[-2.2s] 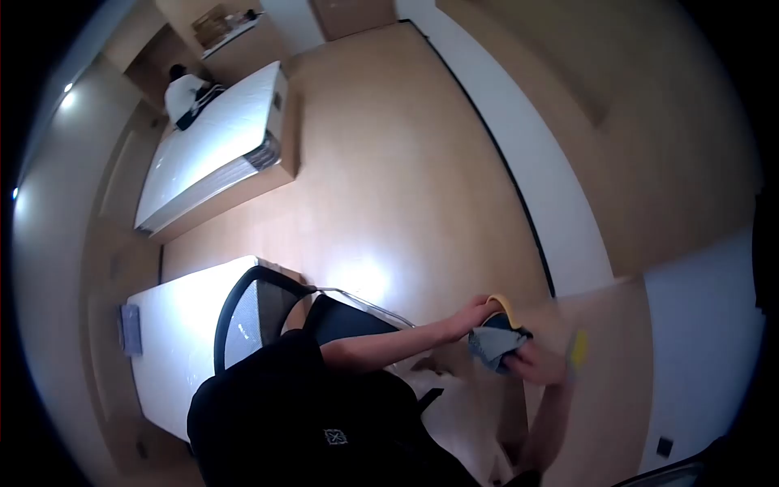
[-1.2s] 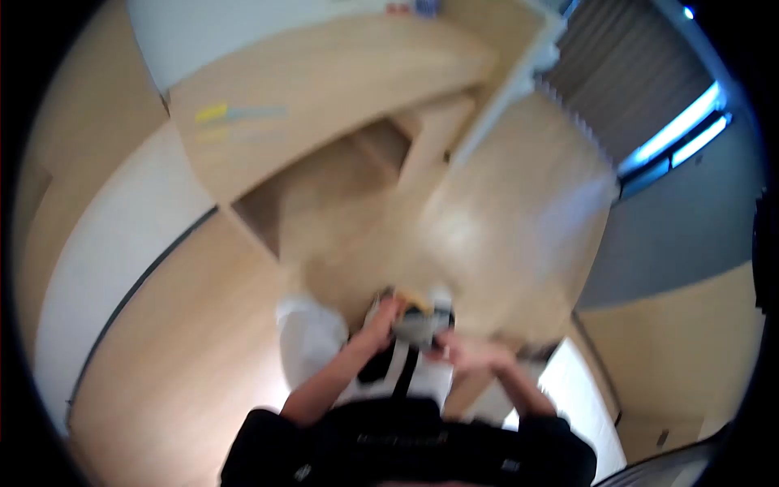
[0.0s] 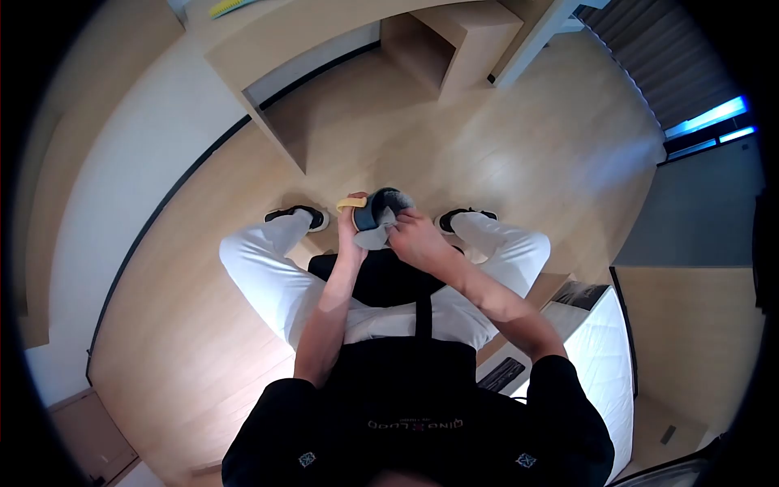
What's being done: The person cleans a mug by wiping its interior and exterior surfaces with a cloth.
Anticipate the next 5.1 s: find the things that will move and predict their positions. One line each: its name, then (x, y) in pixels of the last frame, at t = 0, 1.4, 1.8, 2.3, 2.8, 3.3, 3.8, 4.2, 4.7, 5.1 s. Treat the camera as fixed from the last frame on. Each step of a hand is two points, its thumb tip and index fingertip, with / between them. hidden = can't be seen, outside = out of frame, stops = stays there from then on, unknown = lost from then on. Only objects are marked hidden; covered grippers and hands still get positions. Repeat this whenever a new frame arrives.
blue and yellow mug: (376, 211) (383, 229) (377, 215) (371, 226) (368, 219) (377, 231) (389, 218) (381, 234) (379, 223) (391, 234)
gray cloth: (382, 226) (397, 215) (362, 233) (393, 212) (379, 240) (382, 252) (372, 231) (390, 229) (385, 231) (412, 223)
left hand: (348, 198)/(364, 195) (367, 222)/(369, 205) (349, 213)/(360, 212) (354, 216)/(364, 208) (362, 217)/(378, 221) (368, 217)/(384, 220) (357, 219)/(368, 214) (370, 226)/(368, 209) (365, 216)/(372, 210) (377, 225)/(381, 214)
right hand: (389, 241)/(394, 235) (397, 211)/(389, 212) (369, 243)/(381, 238) (393, 207)/(393, 226) (408, 251)/(406, 250) (395, 264)/(384, 240) (380, 224)/(390, 240) (401, 200)/(389, 209) (387, 229)/(387, 228) (422, 211)/(411, 213)

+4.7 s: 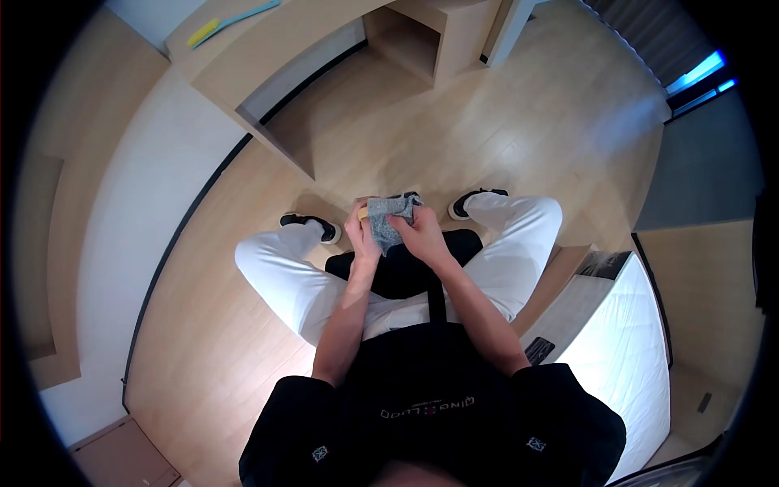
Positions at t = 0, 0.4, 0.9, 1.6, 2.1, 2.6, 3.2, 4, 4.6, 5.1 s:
blue and yellow mug: (382, 213) (393, 222) (413, 202) (400, 213) (403, 220) (404, 216) (402, 206) (391, 207) hidden hidden
gray cloth: (388, 220) (412, 209) (436, 197) (415, 214) (425, 209) (427, 209) (426, 201) (415, 208) (414, 218) (410, 220)
left hand: (366, 208)/(374, 202) (377, 215)/(381, 204) (402, 233)/(396, 191) (388, 210)/(389, 196) (407, 226)/(393, 202) (387, 203)/(400, 210) (410, 224)/(393, 187) (395, 208)/(390, 190) (397, 221)/(397, 191) (384, 218)/(386, 199)
right hand: (390, 218)/(391, 217) (421, 195)/(410, 199) (429, 206)/(425, 201) (415, 202)/(415, 203) (413, 199)/(423, 196) (422, 209)/(420, 203) (416, 206)/(428, 192) (438, 193)/(430, 202) (430, 197)/(441, 192) (442, 191)/(437, 196)

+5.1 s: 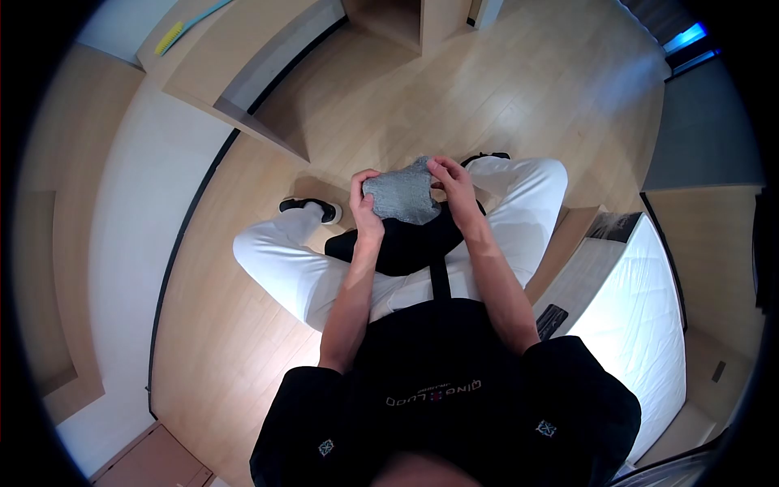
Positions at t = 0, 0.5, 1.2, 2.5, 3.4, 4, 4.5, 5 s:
blue and yellow mug: hidden hidden hidden (378, 185) (368, 192) (375, 215) (377, 213) (383, 219)
gray cloth: (402, 194) (392, 189) (406, 211) (398, 190) (374, 195) (373, 197) (395, 206) (395, 204)
left hand: (375, 195)/(375, 175) (350, 187)/(371, 171) (372, 179)/(397, 183) (362, 186)/(364, 203) (336, 186)/(348, 206) (341, 191)/(357, 210) (342, 186)/(360, 192) (355, 186)/(366, 205)
right hand: (433, 159)/(428, 166) (446, 158)/(449, 160) (427, 204)/(405, 181) (380, 175)/(390, 166) (357, 201)/(382, 162) (362, 212)/(368, 168) (375, 210)/(367, 171) (380, 201)/(374, 168)

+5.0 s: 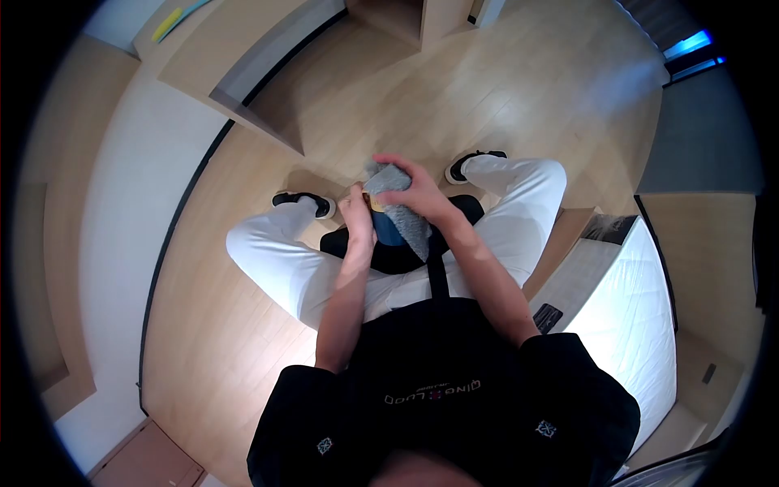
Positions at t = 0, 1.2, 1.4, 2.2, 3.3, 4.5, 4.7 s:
blue and yellow mug: (383, 215) (387, 217) (380, 220) (367, 191) hidden (347, 238) (358, 240)
gray cloth: (398, 201) (400, 195) (387, 202) (398, 177) (353, 220) (347, 206) (354, 208)
left hand: (355, 181)/(366, 201) (363, 182)/(364, 197) (346, 184)/(359, 202) (324, 182)/(341, 192) (349, 186)/(363, 185) (358, 198)/(359, 178) (355, 189)/(372, 174)
right hand: (383, 198)/(376, 163) (390, 204)/(382, 150) (370, 204)/(383, 148) (383, 189)/(399, 152) (343, 218)/(314, 177) (364, 196)/(371, 185) (356, 214)/(359, 188)

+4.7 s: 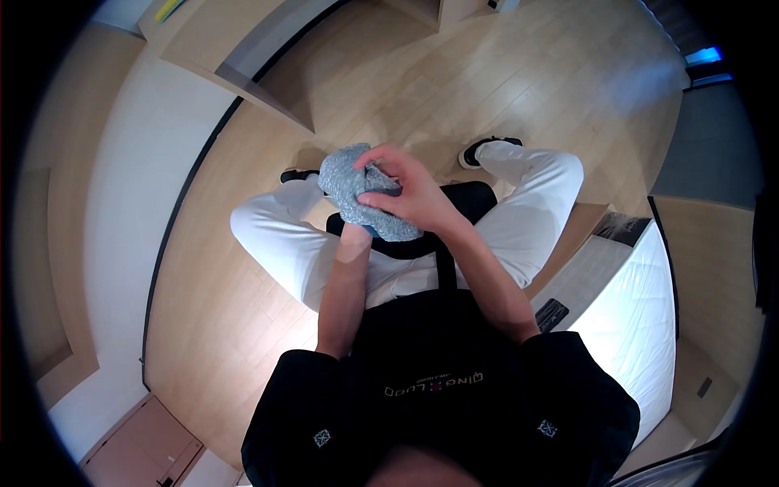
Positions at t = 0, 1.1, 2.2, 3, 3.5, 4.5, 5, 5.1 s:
blue and yellow mug: (364, 224) hidden hidden (391, 169) (410, 115) (386, 145) (391, 161) (388, 165)
gray cloth: (359, 192) (374, 177) (373, 180) (403, 143) (401, 156) (409, 139) (404, 145) (404, 148)
left hand: (363, 171)/(381, 156) (333, 160)/(361, 139) (324, 167)/(350, 146) (332, 157)/(358, 149) (411, 170)/(422, 163) (382, 155)/(372, 162) (396, 166)/(383, 171) (384, 156)/(374, 170)
right hand: (362, 199)/(366, 171) (393, 173)/(399, 141) (418, 168)/(429, 141) (401, 143)/(408, 106) (439, 104)/(406, 104) (400, 128)/(395, 130) (392, 142)/(403, 127) (392, 145)/(397, 129)

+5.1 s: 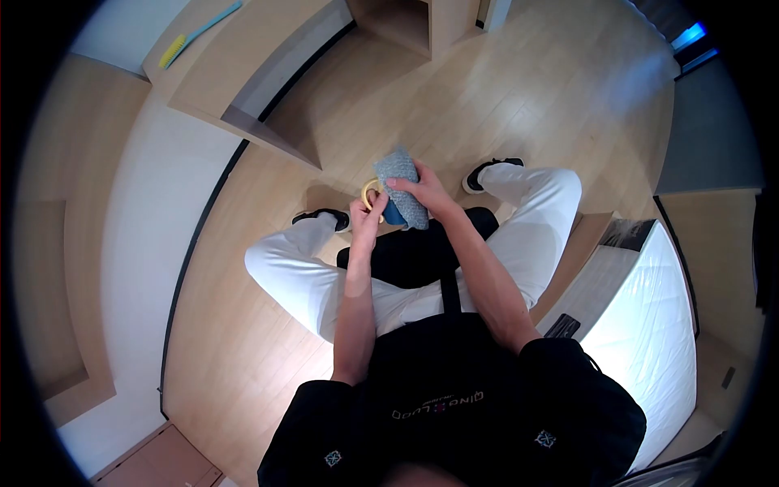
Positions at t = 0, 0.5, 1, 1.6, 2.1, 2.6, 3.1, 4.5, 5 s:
blue and yellow mug: (389, 201) (387, 208) (380, 210) (388, 210) (382, 207) (367, 204) (377, 204) (387, 209) (382, 210)
gray cloth: (403, 184) (397, 189) (385, 186) (395, 174) (404, 176) (399, 184) (401, 185) (399, 191) (389, 190)
left hand: (385, 193)/(376, 207) (366, 192)/(376, 189) (366, 197)/(370, 208) (360, 193)/(371, 199) (353, 194)/(359, 199) (342, 198)/(350, 194) (346, 197)/(353, 196) (362, 195)/(371, 197) (354, 200)/(359, 202)
right hand: (391, 183)/(395, 165) (384, 192)/(387, 173) (373, 197)/(395, 159) (394, 179)/(387, 169) (424, 149)/(388, 158) (421, 165)/(395, 164) (395, 183)/(385, 173) (386, 200)/(382, 185) (374, 207)/(373, 181)

